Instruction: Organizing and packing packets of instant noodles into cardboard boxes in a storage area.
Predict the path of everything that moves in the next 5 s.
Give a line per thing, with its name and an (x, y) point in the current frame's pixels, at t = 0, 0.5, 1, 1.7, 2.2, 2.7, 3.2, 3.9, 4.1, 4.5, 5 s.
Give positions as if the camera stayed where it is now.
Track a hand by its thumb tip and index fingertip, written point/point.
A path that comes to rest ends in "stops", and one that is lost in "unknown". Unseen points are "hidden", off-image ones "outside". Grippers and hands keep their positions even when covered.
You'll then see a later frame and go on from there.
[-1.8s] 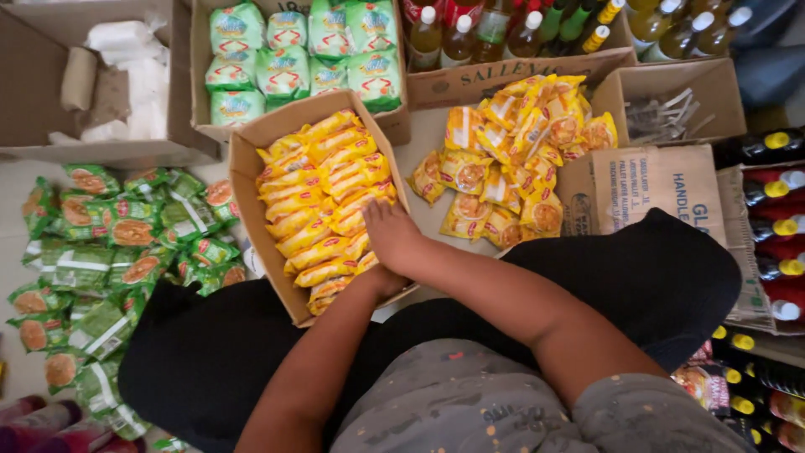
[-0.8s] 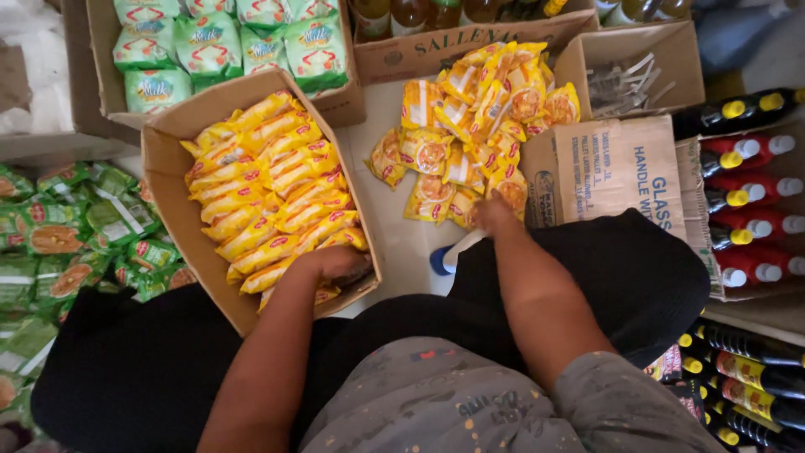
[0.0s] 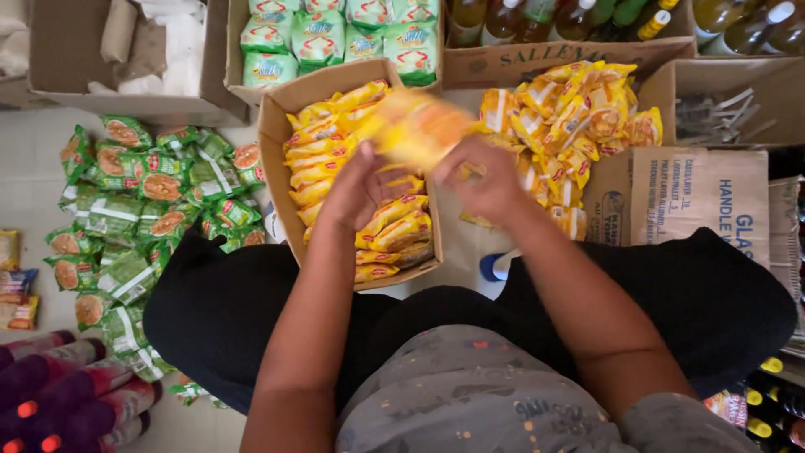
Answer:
yellow instant noodle packet: (418, 130) (399, 252) (401, 250) (415, 248) (421, 250) (409, 256) stops
yellow instant noodle packet: (567, 223) (567, 223) (567, 223) (567, 223) (567, 223) (567, 223) (575, 182) (563, 166) (527, 109) (220, 103) (186, 129)
left hand: (379, 153)/(403, 151) (394, 246)/(401, 222) (394, 265)/(398, 248) (411, 252)/(406, 246) (420, 232)/(415, 235) (414, 197)/(389, 165) (411, 197)/(386, 162) (412, 192)/(387, 160) (418, 181)/(400, 153) (372, 133)/(347, 104) (308, 141)/(294, 138)
right hand: (445, 175)/(449, 174) (412, 231)/(403, 213) (415, 251)/(422, 250) (447, 167)/(440, 160) (476, 176)/(472, 171) (490, 213)/(490, 218) (513, 193)/(513, 195) (557, 178)/(559, 177) (532, 130)/(539, 126) (394, 98)/(401, 84) (331, 119)/(337, 87)

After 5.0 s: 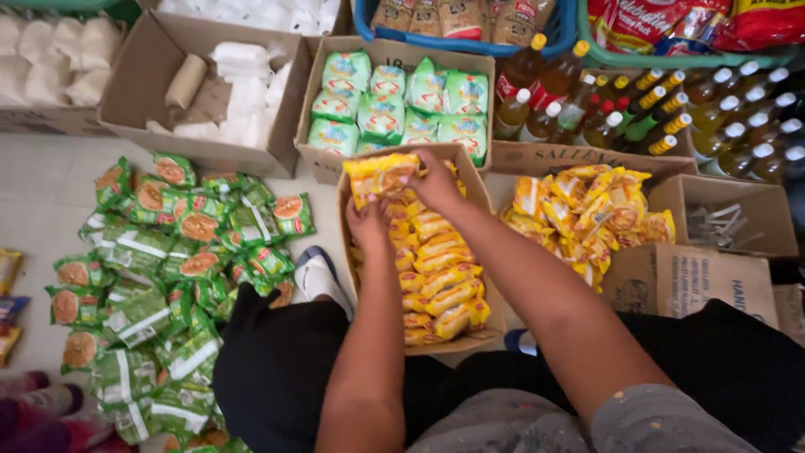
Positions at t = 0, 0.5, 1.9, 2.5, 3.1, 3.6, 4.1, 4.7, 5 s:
yellow instant noodle packet: (381, 174) (378, 173) (387, 173) (368, 171) (359, 174) (361, 167) (383, 161) stops
yellow instant noodle packet: hidden hidden hidden hidden hidden (558, 256) (529, 149) (402, 192) (392, 183)
left hand: (375, 196)/(359, 192) (393, 208)/(376, 178) (384, 185)/(381, 183) (360, 182)/(352, 178) (355, 186)/(347, 179) (361, 179)/(351, 173) (427, 186)/(416, 159) (397, 199)/(384, 180) (383, 194)/(362, 182)
right hand: (400, 181)/(410, 156) (396, 186)/(406, 163) (400, 180)/(405, 159) (546, 258)/(549, 262) (511, 278)/(516, 263) (557, 245)/(557, 245) (569, 179)/(569, 175) (418, 193)/(428, 176) (406, 186)/(418, 174)

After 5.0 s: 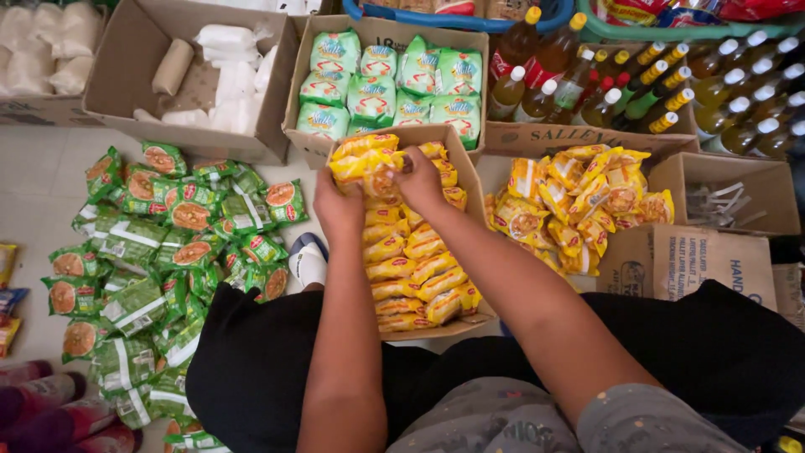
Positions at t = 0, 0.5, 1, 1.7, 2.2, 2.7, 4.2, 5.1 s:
yellow instant noodle packet: (370, 170) (355, 163) (350, 168) (341, 175) (338, 175) (353, 173) (364, 163) (364, 163)
yellow instant noodle packet: (548, 280) (548, 280) (548, 280) (532, 285) (509, 299) (524, 149) (341, 195) (338, 186)
yellow instant noodle packet: (508, 262) (508, 262) (508, 262) (508, 262) (508, 262) (508, 262) (508, 262) (482, 257)
left hand: (359, 182)/(337, 170) (365, 175)/(364, 167) (349, 181)/(347, 173) (335, 192)/(329, 183) (336, 194)/(332, 186) (352, 182)/(355, 180) (350, 201)/(347, 209) (351, 192)/(349, 200)
right hand: (386, 173)/(399, 160) (387, 168)/(396, 155) (539, 222)/(543, 223) (526, 295)/(542, 283) (519, 304)/(525, 288) (532, 173)/(547, 157) (511, 215)/(513, 219) (498, 263)/(504, 259)

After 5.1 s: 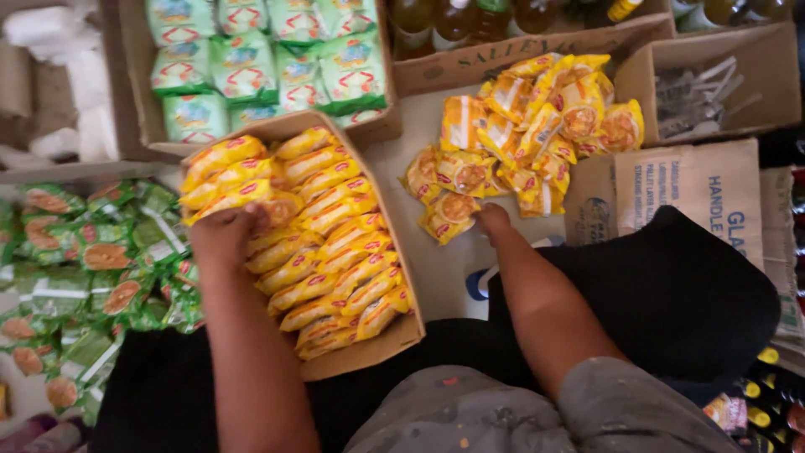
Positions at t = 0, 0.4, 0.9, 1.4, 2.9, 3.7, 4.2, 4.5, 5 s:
yellow instant noodle packet: (239, 204) (255, 191) (249, 207) stops
yellow instant noodle packet: (450, 215) (457, 139) (249, 253) (269, 260) (252, 228) (246, 211) (204, 293) stops
yellow instant noodle packet: hidden hidden hidden hidden hidden (535, 129) (393, 197) (299, 240) (283, 233)
left hand: (254, 208)/(257, 216) (271, 197)/(271, 206) (285, 240)/(256, 194) (208, 237)/(208, 237) (287, 243)/(283, 248) (279, 220)/(277, 226) (371, 248)/(340, 181) (320, 252)/(296, 211) (308, 247)/(292, 222)
right hand: (470, 215)/(477, 208) (476, 131)/(485, 116) (274, 210)/(263, 189) (302, 223)/(301, 194) (533, 143)/(544, 149) (508, 158)/(537, 128) (435, 144)/(450, 160) (370, 217)/(360, 169) (315, 242)/(316, 222)

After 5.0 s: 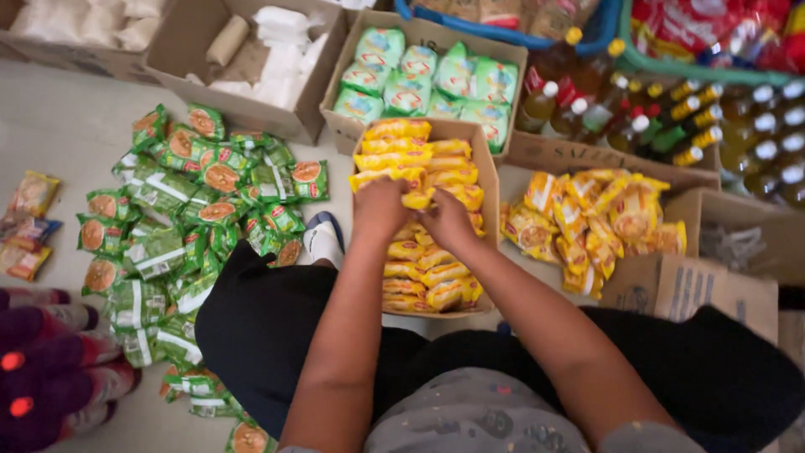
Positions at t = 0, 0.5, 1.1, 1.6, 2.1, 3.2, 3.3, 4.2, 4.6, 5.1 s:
yellow instant noodle packet: (405, 191) (408, 188) (417, 189) (419, 189) (387, 205) stops
yellow instant noodle packet: (530, 230) (530, 230) (530, 237) (591, 198) (501, 161) (395, 220) (381, 211) (392, 207) (387, 196) (375, 226)
yellow instant noodle packet: (542, 193) (542, 193) (542, 193) (542, 193) (542, 193) (542, 193) (542, 193) (544, 206) (546, 183) (479, 196)
left hand: (413, 212)/(409, 190) (394, 182)/(380, 158) (392, 175)/(380, 161) (396, 174)/(385, 159) (470, 177)/(454, 159) (418, 215)/(396, 181) (415, 214)/(393, 182) (410, 209)/(392, 181) (408, 200)/(389, 172) (440, 205)/(432, 185)
right hand: (415, 213)/(422, 200) (417, 206)/(419, 197) (545, 239)/(547, 234) (592, 195)/(595, 199) (531, 169)/(541, 183) (426, 223)/(430, 225) (446, 211)/(451, 212) (516, 231)/(519, 213) (575, 178)/(571, 174) (527, 174)/(518, 167)

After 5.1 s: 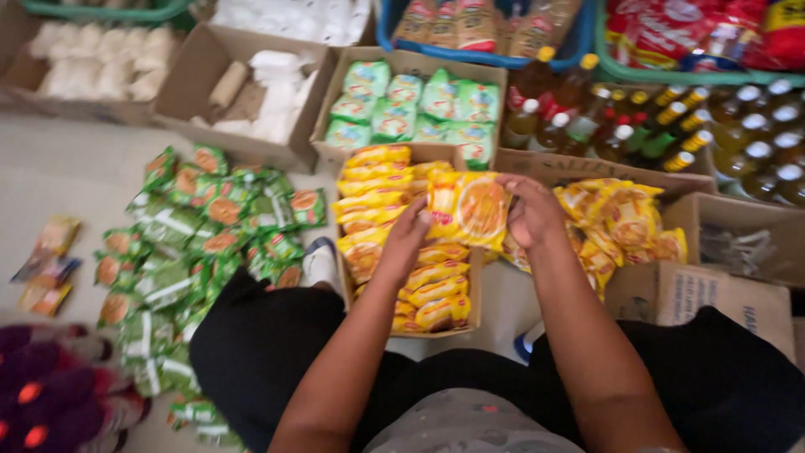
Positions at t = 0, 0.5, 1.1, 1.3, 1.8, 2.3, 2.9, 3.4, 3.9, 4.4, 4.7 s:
yellow instant noodle packet: (468, 208) (420, 239) (400, 266) (377, 264) (372, 261) (390, 241) (373, 244) (371, 250) (369, 230) (370, 216) (363, 217)
yellow instant noodle packet: hidden hidden hidden hidden hidden hidden hidden hidden (612, 261) (574, 253) (577, 242)
left hand: (430, 217)/(423, 199) (421, 257)/(417, 216) (407, 245)/(399, 243) (386, 293)/(380, 293) (383, 280)/(374, 285) (390, 219)/(376, 211) (406, 211)/(389, 183) (409, 209)/(396, 185) (399, 216)/(386, 190) (390, 203)/(378, 179) (383, 201)/(371, 178)
right hand: (513, 184)/(504, 178) (426, 259)/(428, 215) (403, 280)/(409, 272) (404, 282)/(407, 262) (397, 269)/(401, 239) (393, 276)/(399, 252) (397, 246)/(401, 232) (379, 278)/(407, 227) (406, 246)/(409, 214) (569, 239)/(569, 240) (577, 231)/(578, 238)

